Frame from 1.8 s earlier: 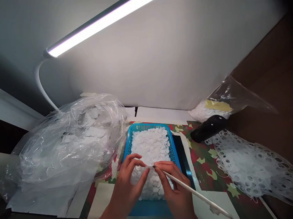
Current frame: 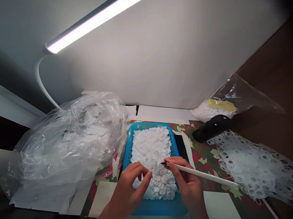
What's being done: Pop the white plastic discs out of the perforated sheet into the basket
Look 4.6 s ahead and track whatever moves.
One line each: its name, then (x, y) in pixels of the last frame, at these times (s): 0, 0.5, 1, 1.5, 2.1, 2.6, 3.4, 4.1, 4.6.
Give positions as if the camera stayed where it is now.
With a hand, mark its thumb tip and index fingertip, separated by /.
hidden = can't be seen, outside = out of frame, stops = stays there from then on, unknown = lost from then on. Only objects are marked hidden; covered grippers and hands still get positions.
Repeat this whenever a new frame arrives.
white-handled craft knife: (200, 174) (201, 184) (197, 177) (197, 190) (195, 186) (194, 195) (187, 193) (206, 179) (196, 182)
left hand: (150, 173)/(149, 183) (155, 168)/(154, 171) (153, 168)/(152, 173) (153, 169)/(153, 174) (149, 167)/(147, 171) (153, 171)/(154, 175) (148, 171)/(147, 181) (148, 174)/(143, 187) (155, 168)/(159, 172)
right hand: (171, 165)/(166, 164) (170, 176)/(166, 176) (168, 169)/(163, 171) (164, 172)/(159, 170) (163, 171)/(159, 170) (162, 174)/(157, 172) (164, 171)/(159, 165) (175, 162)/(171, 160) (168, 173)/(163, 175)

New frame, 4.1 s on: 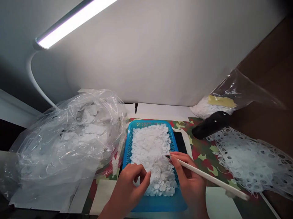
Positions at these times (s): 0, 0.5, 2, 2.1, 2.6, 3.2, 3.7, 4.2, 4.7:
white-handled craft knife: (206, 176) (197, 179) (197, 185) (198, 188) (195, 185) (194, 195) (195, 187) (187, 195) (189, 192)
perforated white plastic sheet: (161, 164) (155, 162) (154, 165) stops
left hand: (148, 172)/(144, 185) (155, 166)/(159, 170) (154, 168)/(146, 167) (154, 168)/(146, 166) (153, 168)/(143, 171) (153, 168)/(142, 172) (152, 171)/(153, 174) (152, 170)/(153, 176) (150, 171)/(149, 178)
right hand: (175, 160)/(171, 158) (168, 171)/(164, 172) (166, 172)/(162, 171) (164, 171)/(160, 170) (164, 171)/(158, 169) (161, 172)/(156, 170) (162, 171)/(157, 168) (159, 175)/(153, 169) (163, 171)/(159, 164)

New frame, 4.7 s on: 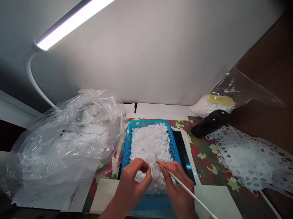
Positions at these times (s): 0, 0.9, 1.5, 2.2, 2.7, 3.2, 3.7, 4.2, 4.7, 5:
white-handled craft knife: (187, 190) (197, 177) (190, 190) (191, 166) (189, 167) (191, 176) (187, 166) (191, 171) (191, 172) (192, 175)
left hand: (148, 169)/(147, 176) (142, 173)/(143, 180) (149, 170)/(146, 175) (146, 165)/(139, 176) (155, 161)/(158, 168) (154, 164)/(153, 166) (153, 166)/(150, 170) (152, 164)/(143, 166) (153, 164)/(141, 169) (152, 165)/(141, 171)
right hand: (162, 170)/(157, 163) (166, 169)/(161, 168) (157, 176)/(151, 170) (173, 160)/(168, 163) (172, 163)/(167, 167) (165, 170)/(161, 173) (167, 163)/(162, 166) (165, 164)/(159, 165) (164, 164)/(158, 164) (163, 166)/(158, 165)

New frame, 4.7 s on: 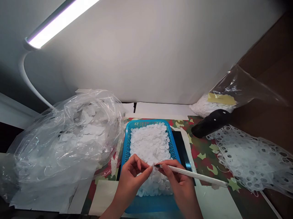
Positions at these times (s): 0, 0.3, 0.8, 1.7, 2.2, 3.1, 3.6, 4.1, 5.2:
white-handled craft knife: (191, 174) (192, 177) (186, 181) (194, 176) (198, 179) (194, 176) (187, 179) (187, 174) (189, 190)
perforated white plastic sheet: (154, 170) (154, 170) (153, 171) (152, 165) (158, 166) (157, 174) (153, 168) (153, 167) (151, 165)
left hand: (152, 166)/(140, 171) (151, 166)/(139, 173) (151, 166)/(139, 174) (150, 166)/(144, 162) (148, 173)/(145, 172) (152, 173)/(156, 175) (152, 166)/(153, 164) (151, 168)/(153, 164) (152, 170)/(148, 169)
right hand: (163, 166)/(157, 165) (162, 168)/(157, 166) (157, 168)/(152, 167) (163, 164)/(158, 161) (171, 159)/(167, 156) (168, 171)/(162, 172) (162, 175)/(157, 176) (163, 168)/(159, 168) (159, 173)/(154, 174)

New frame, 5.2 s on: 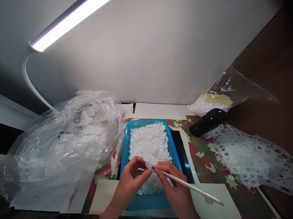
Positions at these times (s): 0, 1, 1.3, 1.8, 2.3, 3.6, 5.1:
white-handled craft knife: (187, 186) (193, 182) (188, 180) (206, 176) (192, 166) (189, 185) (215, 177)
perforated white plastic sheet: (150, 163) (155, 164) (153, 167) (164, 162) (161, 168) (153, 165) (173, 154)
left hand: (151, 168)/(147, 167) (150, 168)/(147, 164) (147, 173)/(146, 173) (142, 177)/(144, 177) (150, 168)/(155, 166) (154, 167)/(151, 171) (145, 166)/(144, 159)
right hand: (158, 170)/(153, 171) (165, 162)/(160, 160) (163, 161)/(157, 159) (173, 158)/(169, 154) (168, 162)/(164, 161) (160, 168)/(155, 165) (179, 156)/(176, 153)

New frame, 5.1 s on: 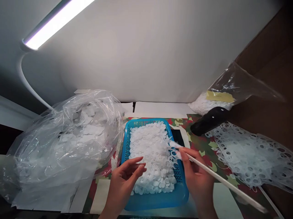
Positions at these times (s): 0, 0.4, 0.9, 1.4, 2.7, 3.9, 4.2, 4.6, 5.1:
white-handled craft knife: (217, 177) (200, 167) (193, 167) (185, 171) (192, 179) (195, 193) stops
perforated white plastic sheet: (173, 153) (162, 160) (156, 165) (153, 166) (148, 161) stops
left hand: (145, 166)/(144, 159) (144, 163)/(145, 154) (146, 167)/(148, 159) (150, 163)/(153, 166) (151, 166)/(147, 159) (150, 167)/(146, 162) stops
right hand: (180, 156)/(176, 152) (171, 159)/(167, 157) (166, 163)/(161, 162) (159, 168)/(156, 168) (162, 167)/(157, 164) (163, 170)/(159, 168) (162, 170)/(157, 168) (164, 171)/(161, 169) (161, 171)/(158, 169)

